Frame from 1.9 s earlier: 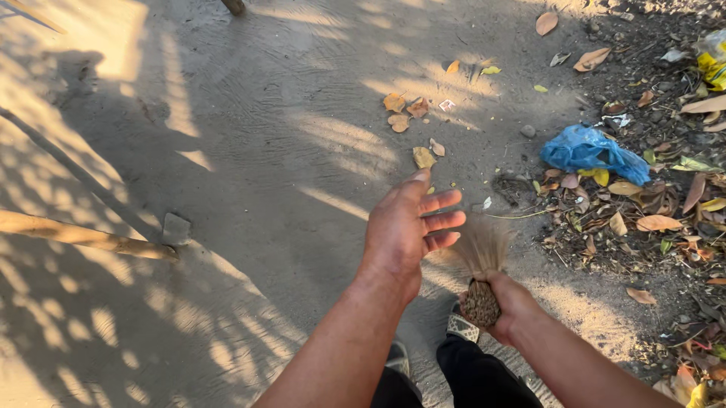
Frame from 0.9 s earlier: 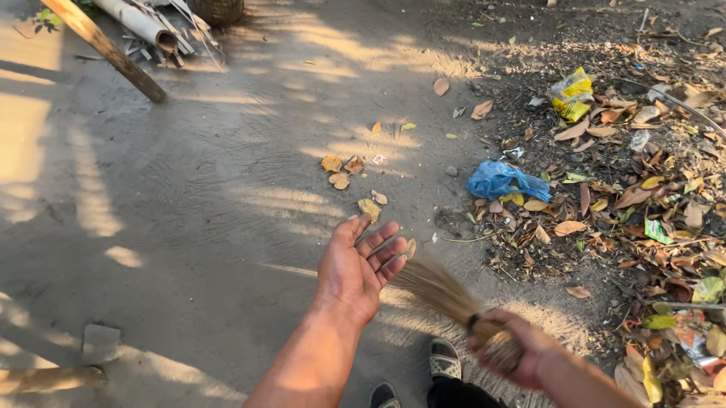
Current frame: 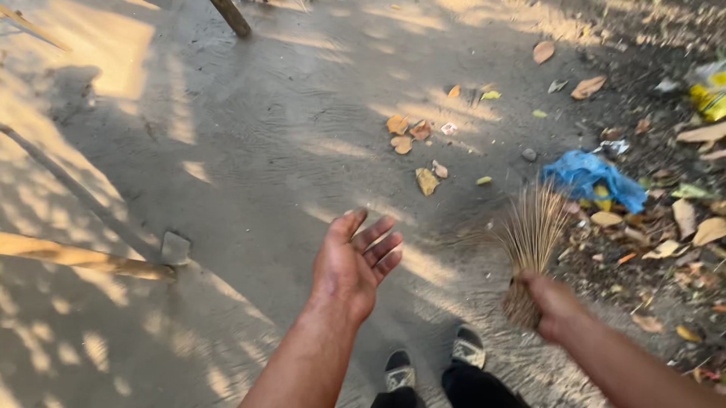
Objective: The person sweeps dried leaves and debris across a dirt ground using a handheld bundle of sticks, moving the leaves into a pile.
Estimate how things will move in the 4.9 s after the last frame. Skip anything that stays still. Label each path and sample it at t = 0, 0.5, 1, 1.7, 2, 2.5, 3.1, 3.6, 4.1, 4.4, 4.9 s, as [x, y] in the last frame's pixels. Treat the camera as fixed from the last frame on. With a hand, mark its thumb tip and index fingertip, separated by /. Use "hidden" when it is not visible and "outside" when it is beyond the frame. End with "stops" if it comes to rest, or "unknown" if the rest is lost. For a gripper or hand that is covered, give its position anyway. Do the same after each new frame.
stick broom: [530, 261] [511, 288] [513, 288] [423, 246] [462, 194] [473, 206] [453, 216] [387, 178] [423, 147] [364, 128] [389, 89]
broad yellow-tan leaf: [427, 180] [427, 180] [427, 180] [427, 180] [473, 163] [511, 152] stops
left hand: [355, 215]/[368, 212] [458, 183]/[460, 183] [446, 191]/[448, 188] [379, 148]/[392, 153] [295, 127]/[312, 134] [335, 108]/[354, 116] [320, 105]/[342, 116] [260, 101]/[284, 106] [261, 79]/[281, 88] [286, 40]/[303, 53] [281, 42]/[297, 59]
right hand: [516, 277]/[509, 281] [525, 283]/[515, 292] [526, 311]/[519, 319] [438, 239]/[425, 249] [465, 197]/[461, 200] [498, 210]/[495, 214] [480, 222]/[475, 226] [383, 175]/[380, 183] [416, 147]/[414, 153] [366, 119]/[361, 131] [386, 87]/[383, 95]

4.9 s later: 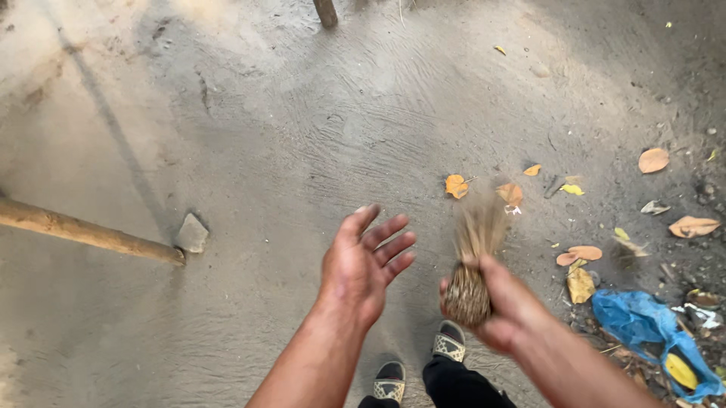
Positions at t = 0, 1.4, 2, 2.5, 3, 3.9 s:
stick broom: [474, 263] [589, 303] [591, 308] [559, 235] [505, 174] [557, 104]
left hand: [364, 211]/[375, 208] [523, 184]/[521, 186] [528, 160]/[531, 166] [465, 76]/[477, 92] [417, 2]/[429, 25] outside
right hand: [472, 259]/[464, 264] [617, 323]/[596, 325] [605, 316]/[587, 317] [527, 233]/[520, 237] [511, 173]/[501, 179] [557, 97]/[550, 105]

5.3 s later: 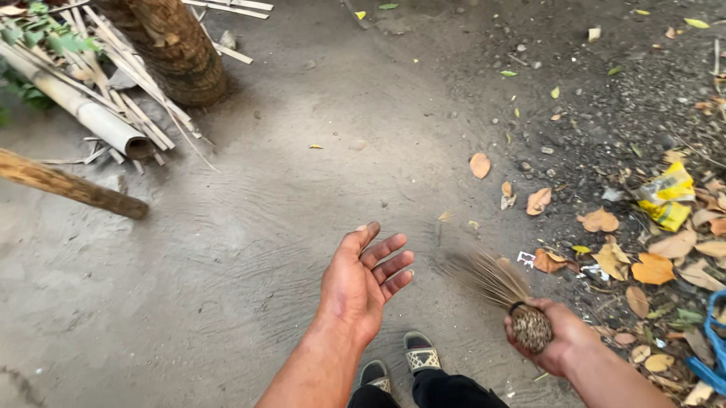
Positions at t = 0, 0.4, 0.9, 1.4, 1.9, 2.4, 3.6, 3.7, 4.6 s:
stick broom: [510, 300] [506, 314] [505, 312] [514, 306] [421, 286] [511, 247] [508, 252] [504, 260] [542, 271]
left hand: [365, 231]/[377, 227] [383, 232]/[393, 230] [352, 248]/[367, 241] [332, 252]/[349, 243] [260, 286]/[281, 273] [295, 286]/[311, 276] [327, 233]/[339, 233] [334, 226]/[346, 226] [422, 124]/[433, 139]
right hand: [529, 303]/[523, 308] [509, 332]/[498, 336] [492, 324]/[487, 327] [482, 313]/[481, 315] [440, 282]/[436, 288] [492, 277]/[489, 278] [487, 280]/[486, 283] [510, 270]/[507, 273] [510, 299]/[508, 301]

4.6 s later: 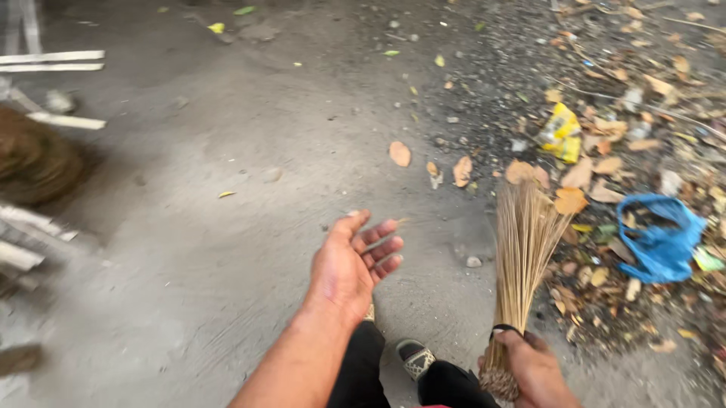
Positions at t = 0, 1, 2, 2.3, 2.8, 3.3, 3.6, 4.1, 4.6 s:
stick broom: [516, 289] [443, 264] [430, 267] [411, 270] [401, 286] [468, 302] [467, 302] [462, 308] [477, 297]
left hand: [355, 215]/[370, 213] [334, 149]/[349, 158] [343, 155]/[355, 165] [341, 158]/[353, 168] [355, 173]/[368, 181] [365, 181]/[376, 187] [380, 177]/[389, 186] [403, 184]/[412, 193] [398, 172]/[404, 181]
right hand: [500, 332]/[497, 330] [454, 251]/[442, 250] [383, 276]/[376, 279] [407, 276]/[397, 281] [386, 308]/[375, 315] [422, 337]/[415, 340] [446, 318]/[438, 322] [438, 313]/[430, 317] [445, 326]/[434, 330]

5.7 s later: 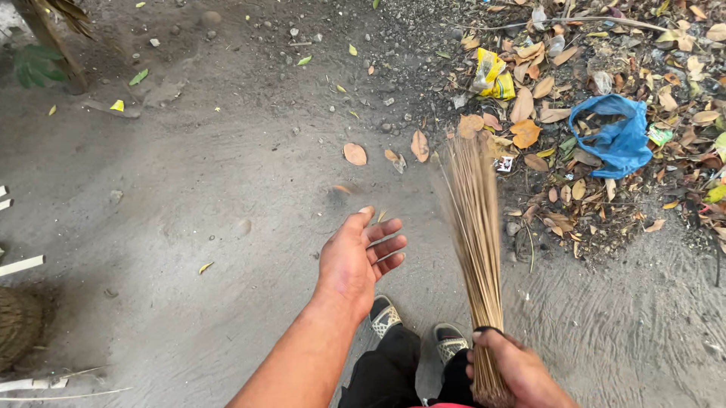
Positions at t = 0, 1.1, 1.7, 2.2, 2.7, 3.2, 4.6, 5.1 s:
stick broom: [481, 278] [448, 208] [450, 153] [438, 130] [440, 110] [339, 192] [366, 165] [223, 280]
left hand: [366, 212]/[375, 214] [277, 221]/[292, 220] [241, 210]/[259, 207] [364, 67]/[372, 77] [342, 63]/[353, 71] [237, 137]/[255, 139] [150, 220]/[176, 217] [68, 271]/[108, 257]
right hand: [478, 336]/[473, 340] [439, 237]/[438, 246] [446, 161]/[444, 167] [454, 123]/[449, 135] [441, 124]/[438, 133] [354, 191]/[352, 206] [366, 177]/[367, 182] [236, 286]/[240, 300]

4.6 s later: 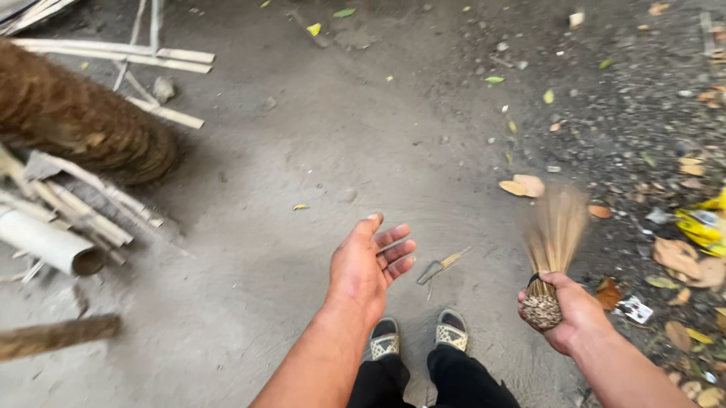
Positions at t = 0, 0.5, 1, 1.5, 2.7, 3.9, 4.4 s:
stick broom: [550, 263] [375, 293] [244, 291] [344, 189] [260, 190] [111, 140] [217, 103]
left hand: [372, 220]/[382, 221] [293, 225]/[313, 221] [152, 322]/[180, 306] [199, 231]/[217, 228] [112, 244]/[139, 241] outside/[22, 119] [37, 88]/[83, 102]
right hand: [543, 274]/[537, 277] [385, 309]/[379, 321] [250, 292]/[247, 302] [315, 222]/[315, 227] [276, 178]/[274, 188] [117, 131]/[107, 133] [238, 90]/[234, 107]

